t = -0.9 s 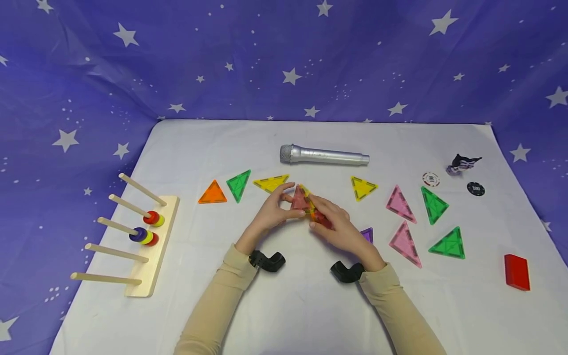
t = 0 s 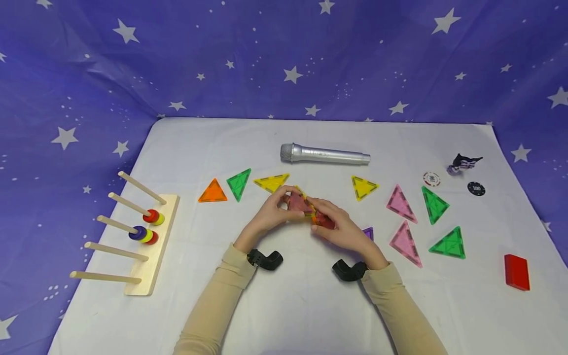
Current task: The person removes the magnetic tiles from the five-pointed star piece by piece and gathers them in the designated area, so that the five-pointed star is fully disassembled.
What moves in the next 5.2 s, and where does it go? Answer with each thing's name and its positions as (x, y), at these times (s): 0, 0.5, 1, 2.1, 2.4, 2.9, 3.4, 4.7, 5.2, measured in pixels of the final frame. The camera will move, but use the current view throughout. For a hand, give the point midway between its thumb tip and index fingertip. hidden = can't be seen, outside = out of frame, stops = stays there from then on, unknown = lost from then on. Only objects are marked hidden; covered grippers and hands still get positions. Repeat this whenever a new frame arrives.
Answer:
pink triangular magnetic tile: (298, 202) (296, 205) (284, 209) (257, 214) stops
yellow right-triangle magnetic tile: (306, 199) (306, 199) (306, 199) (306, 199) (306, 199) (303, 214) stops
left hand: (301, 205) (299, 208) (290, 211) (258, 214) (261, 207) (303, 204) (304, 206) (300, 210) (299, 210)

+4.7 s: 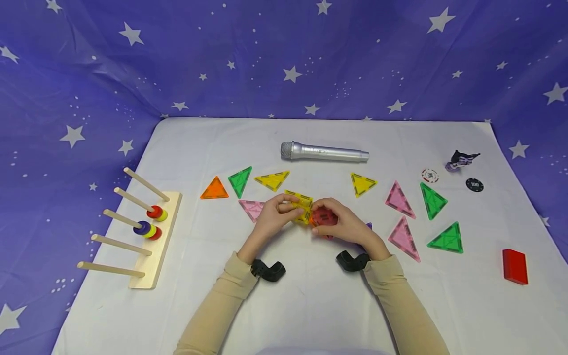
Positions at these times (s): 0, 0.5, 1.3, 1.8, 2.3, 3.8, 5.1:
yellow right-triangle magnetic tile: (299, 205) (299, 205) (247, 209) (225, 217) stops
yellow equilateral magnetic tile: (303, 222) (303, 222) (303, 222) (303, 222) (303, 222) (302, 215) (198, 224)
left hand: (299, 206) (299, 206) (244, 212) (221, 216) (223, 215) (300, 212) (198, 226)

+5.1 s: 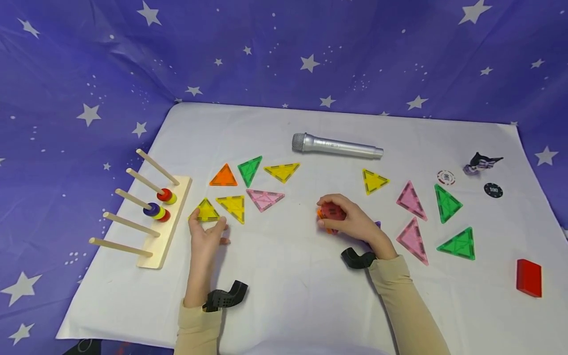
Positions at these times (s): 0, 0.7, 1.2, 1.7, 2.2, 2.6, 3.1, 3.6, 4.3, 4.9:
orange triangular magnetic tile: (327, 213) (326, 214) (328, 215) (325, 216) (316, 217) (300, 191) (325, 179) stops
left hand: (206, 214) (295, 213) (320, 216) (317, 215) (310, 211) (295, 188) (320, 175) (304, 180) (324, 217) (318, 211)

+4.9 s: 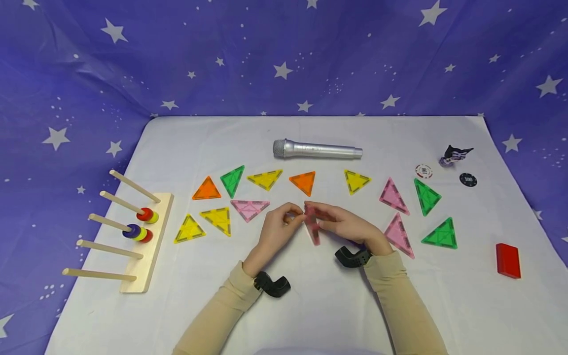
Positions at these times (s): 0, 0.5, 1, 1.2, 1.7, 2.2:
right hand: (310, 214) (304, 222) (304, 227) stops

